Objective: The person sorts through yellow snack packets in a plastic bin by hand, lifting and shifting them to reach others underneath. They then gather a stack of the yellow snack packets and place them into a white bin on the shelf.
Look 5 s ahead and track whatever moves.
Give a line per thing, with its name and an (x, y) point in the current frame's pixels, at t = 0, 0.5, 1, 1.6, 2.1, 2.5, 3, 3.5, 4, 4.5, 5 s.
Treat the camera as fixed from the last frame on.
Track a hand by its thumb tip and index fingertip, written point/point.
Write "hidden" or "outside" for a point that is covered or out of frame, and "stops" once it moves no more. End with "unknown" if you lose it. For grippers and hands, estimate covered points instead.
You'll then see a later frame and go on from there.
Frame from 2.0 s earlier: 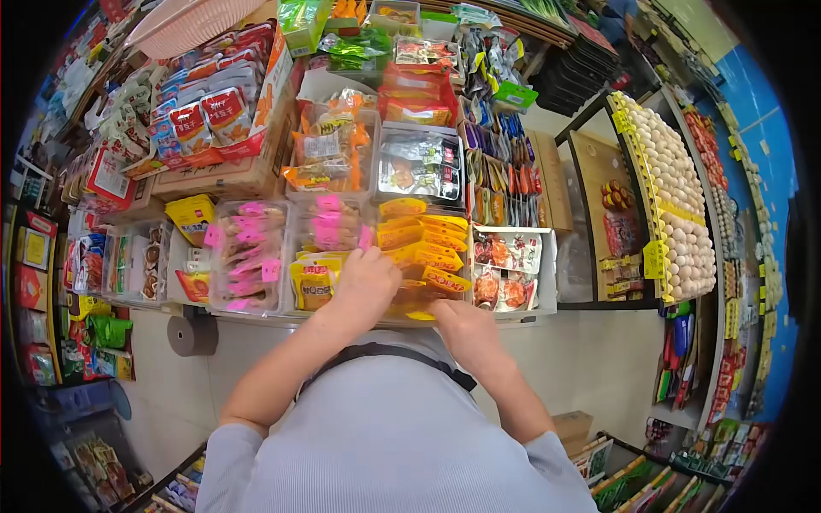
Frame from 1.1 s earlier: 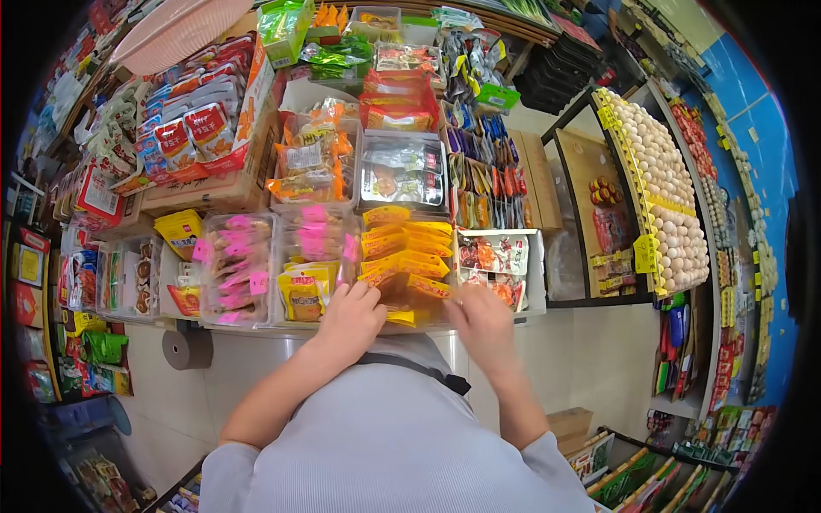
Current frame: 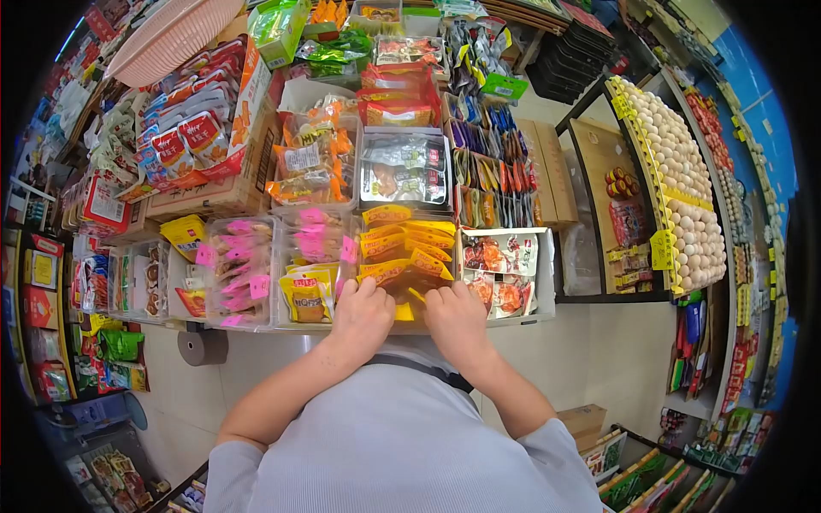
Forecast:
yellow snack packet: (417, 296) (421, 302) (429, 317) (429, 303) (423, 300) (415, 298) (414, 313) (418, 315) (438, 317) stops
yellow snack packet: hidden hidden hidden hidden hidden (429, 264) (429, 264) (429, 264) (428, 259) (432, 264) (430, 283)
left hand: (385, 310)/(382, 312) (386, 304)/(382, 304) (381, 298)/(379, 298) (377, 289)/(377, 288) (379, 291)/(378, 291) (381, 293)/(385, 281) (386, 305)/(393, 281) (389, 319)/(399, 284) (409, 323)/(410, 315) stops
right hand: (433, 308)/(434, 307) (437, 316)/(432, 298) (452, 328)/(437, 310) (451, 313)/(440, 299) (439, 308)/(427, 294) (431, 305)/(432, 303) (428, 318)/(431, 316) (425, 328)/(433, 315) (438, 274)/(441, 256) (451, 261)/(455, 260) (454, 294)/(462, 291)

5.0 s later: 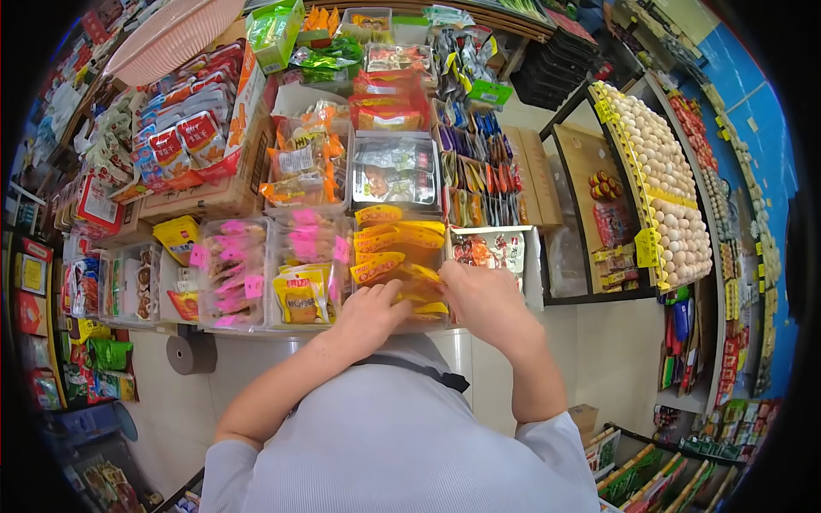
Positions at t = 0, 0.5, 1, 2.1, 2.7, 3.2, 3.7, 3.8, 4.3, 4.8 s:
yellow snack packet: (422, 278) (414, 289) (411, 285) (422, 291) (414, 294) stops
left hand: (398, 318)/(402, 309) (397, 323)/(411, 308) (384, 323)/(386, 262) (378, 305)/(397, 264) (377, 299)/(392, 263) (384, 296)/(390, 258) (385, 297)/(391, 258) (385, 298)/(392, 260) (387, 299)/(393, 260) (371, 336)/(376, 323)
right hand: (446, 287)/(454, 284) (442, 290)/(439, 282) (434, 288)/(416, 269) (467, 308)/(444, 298) (456, 301)/(430, 287) (435, 301)/(418, 289) (460, 305)/(432, 295) (454, 303)/(428, 293) (431, 288)/(418, 282) (443, 295)/(421, 283)

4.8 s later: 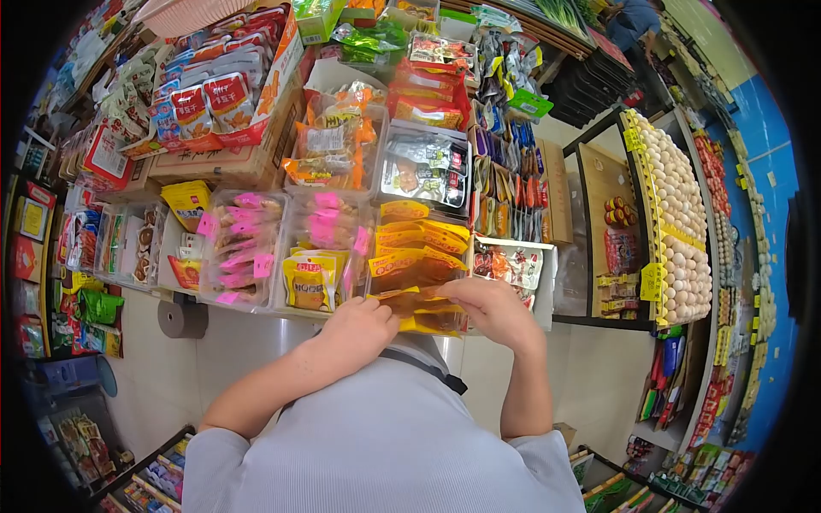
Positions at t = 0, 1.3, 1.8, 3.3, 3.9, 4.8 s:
yellow snack packet: hidden hidden (434, 323) (521, 262) (512, 253) (440, 266)
left hand: (381, 335)/(387, 321) (385, 312)/(393, 299) (409, 308)/(421, 272) (387, 294)/(395, 283) (395, 287)/(407, 272) (380, 288)/(397, 258)
right hand: (461, 304)/(442, 289) (429, 293)/(430, 277) (442, 337)/(444, 324) (545, 275)/(545, 262) (537, 275)/(530, 251) (468, 281)/(453, 270)

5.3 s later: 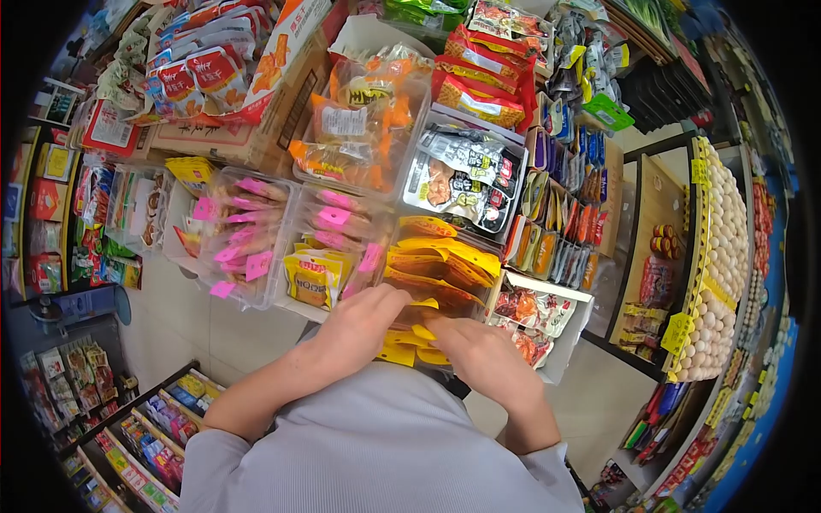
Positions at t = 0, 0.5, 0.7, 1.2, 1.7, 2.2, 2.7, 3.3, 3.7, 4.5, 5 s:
yellow snack packet: (428, 333) (437, 334) (446, 343) (446, 343) hidden hidden hidden hidden hidden hidden hidden
yellow snack packet: hidden (460, 298) (459, 301) (469, 321) (439, 318) (431, 326) (428, 320) hidden hidden hidden hidden
yellow snack packet: hidden hidden hidden hidden hidden hidden hidden (468, 275) (464, 277) (469, 300) (444, 322)
left hand: (385, 318)/(404, 300) (394, 325)/(415, 312) (391, 328)/(413, 318) (385, 332)/(411, 322) (395, 327)/(409, 316) (418, 302)/(430, 287) (402, 309)/(406, 301) (425, 377)/(427, 310) (416, 365)/(428, 318) (404, 349)/(418, 327) (406, 348)/(415, 331)
right hand: (442, 346)/(436, 326) (434, 351)/(448, 334) (469, 318)/(475, 300) (510, 338)/(512, 325) (468, 338)/(460, 321) (446, 334)/(442, 322) (451, 330)/(439, 311) (463, 329)/(467, 298) (474, 293)/(478, 297) (506, 326)/(503, 310) (472, 343)/(462, 326)

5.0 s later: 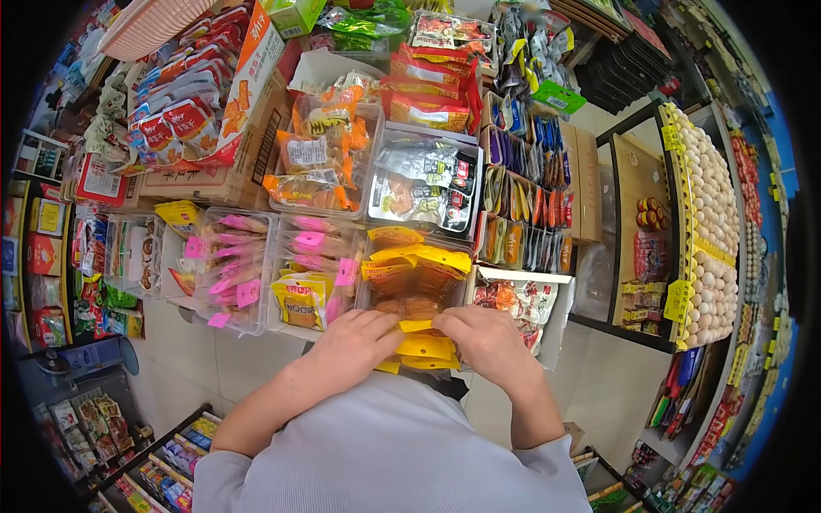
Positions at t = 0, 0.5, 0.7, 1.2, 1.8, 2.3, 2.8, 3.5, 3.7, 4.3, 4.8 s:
yellow snack packet: (386, 273) (394, 267) (403, 283) (401, 312) hidden hidden hidden hidden hidden hidden hidden
yellow snack packet: hidden hidden hidden hidden (439, 275) (431, 280) (417, 315) (417, 317) hidden hidden hidden
yellow snack packet: hidden hidden hidden hidden hidden hidden (390, 272) (390, 272) (390, 272) (398, 290) (402, 319)
left hand: (390, 351)/(396, 334) (391, 289)/(400, 264) (386, 293)/(397, 274) (375, 332)/(397, 308) (405, 370)/(406, 321) (391, 351)/(411, 322) (386, 347)/(412, 330) (391, 345)/(418, 329) (391, 342)/(417, 321) (387, 339)/(406, 319) (386, 347)/(394, 336)
right hand: (452, 337)/(438, 322) (440, 340)/(436, 318) (434, 329)/(424, 310) (429, 328)/(423, 312) (451, 306)/(448, 283) (447, 290)/(452, 289) (443, 331)/(437, 317) (435, 328)/(434, 314) (422, 333)/(426, 307) (423, 301)/(422, 289) (437, 304)/(434, 281)

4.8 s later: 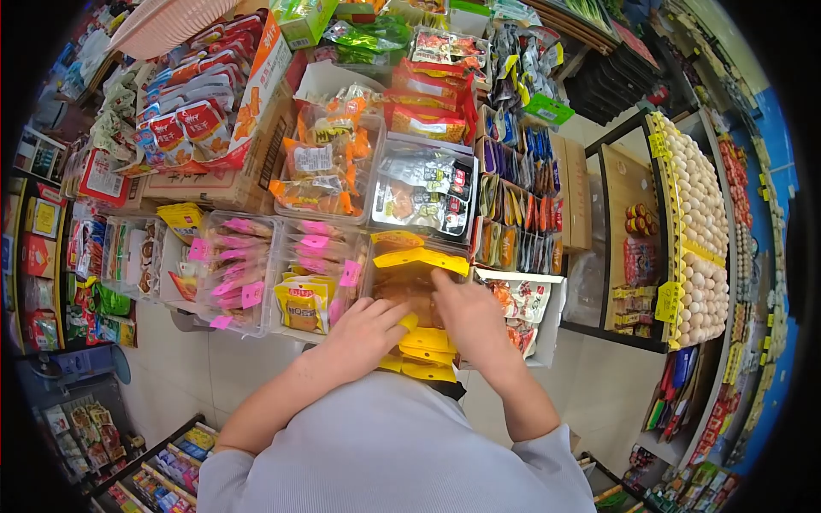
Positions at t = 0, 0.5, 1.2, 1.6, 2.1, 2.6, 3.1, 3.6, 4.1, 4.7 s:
yellow snack packet: (441, 269) (436, 271) (429, 309) (415, 314) hidden hidden hidden hidden hidden hidden
yellow snack packet: hidden hidden (397, 264) (397, 264) (397, 264) (397, 264) (401, 263) (400, 280) (408, 306) hidden
left hand: (389, 346)/(397, 334) (390, 342)/(397, 330) (390, 343)/(398, 331) (392, 343)/(397, 330) (390, 343)/(400, 328) (391, 353)/(419, 312) (395, 272)/(399, 255) (384, 293)/(394, 274) (388, 339)/(415, 301) (409, 369)/(423, 312)
right hand: (438, 303)/(435, 281) (447, 277)/(448, 260) (448, 322)/(441, 306) (427, 320)/(417, 297) (420, 319)/(419, 298) (428, 296)/(453, 262) (415, 322)/(450, 263) (417, 325)/(443, 273) (417, 325)/(433, 296) (450, 288)/(462, 259)

